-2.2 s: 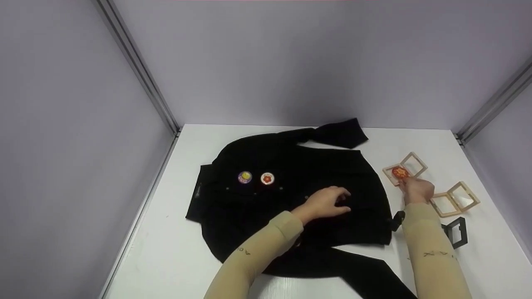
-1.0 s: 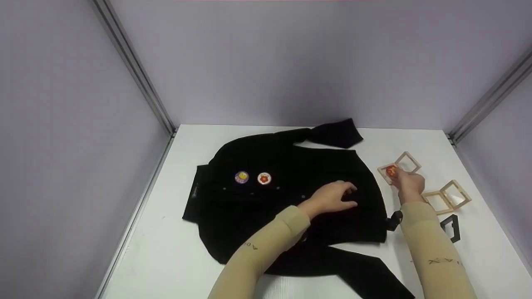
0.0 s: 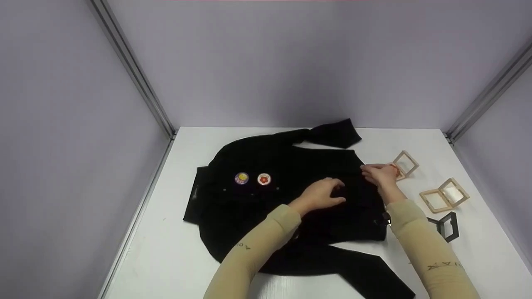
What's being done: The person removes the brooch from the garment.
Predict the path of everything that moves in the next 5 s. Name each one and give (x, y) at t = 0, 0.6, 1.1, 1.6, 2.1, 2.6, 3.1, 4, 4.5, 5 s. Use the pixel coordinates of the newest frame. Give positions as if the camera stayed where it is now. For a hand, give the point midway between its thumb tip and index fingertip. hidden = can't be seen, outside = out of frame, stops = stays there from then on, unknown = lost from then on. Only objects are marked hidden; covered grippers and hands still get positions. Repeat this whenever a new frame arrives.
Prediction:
left hand: (343, 193) (328, 188) (315, 186) (308, 184) (299, 182) (291, 181) (281, 178) (263, 176) (258, 179) (257, 182)
right hand: (361, 166) (345, 168) (335, 171) (326, 170) (319, 172) (309, 175) (300, 174) (282, 174) (274, 174) (272, 177)

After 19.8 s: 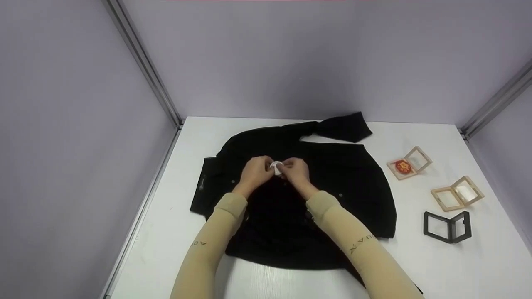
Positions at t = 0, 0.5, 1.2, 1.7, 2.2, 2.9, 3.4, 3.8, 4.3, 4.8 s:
white round brooch with red flower: (277, 168) (276, 168) (277, 167) (277, 167) (277, 166) (279, 165) (283, 167) (289, 168) (294, 169) (300, 168)
left hand: (272, 167) (271, 167) (271, 166) (272, 168) (271, 168) (271, 165) (277, 163) (284, 164) (289, 165) (295, 164)
right hand: (278, 166) (278, 166) (281, 167) (281, 164) (282, 164) (284, 164) (287, 166) (294, 166) (298, 167) (305, 166)

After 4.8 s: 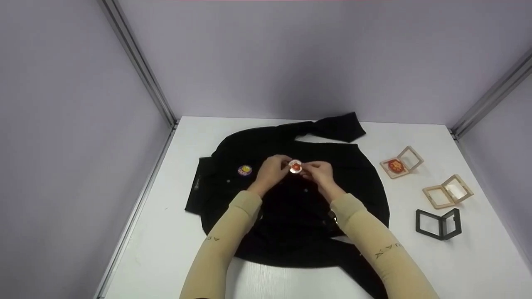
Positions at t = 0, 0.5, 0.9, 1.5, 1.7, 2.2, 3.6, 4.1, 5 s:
white round brooch with red flower: (295, 167) (302, 166) (309, 166) (315, 166) (318, 165) (327, 168) (349, 172) (358, 174) (380, 186)
left hand: (290, 163) (296, 163) (301, 164) (306, 165) (308, 165) (317, 168) (332, 172) (338, 174) (350, 183)
right hand: (300, 165) (307, 165) (314, 165) (320, 164) (323, 165) (333, 168) (355, 173) (365, 177) (387, 190)

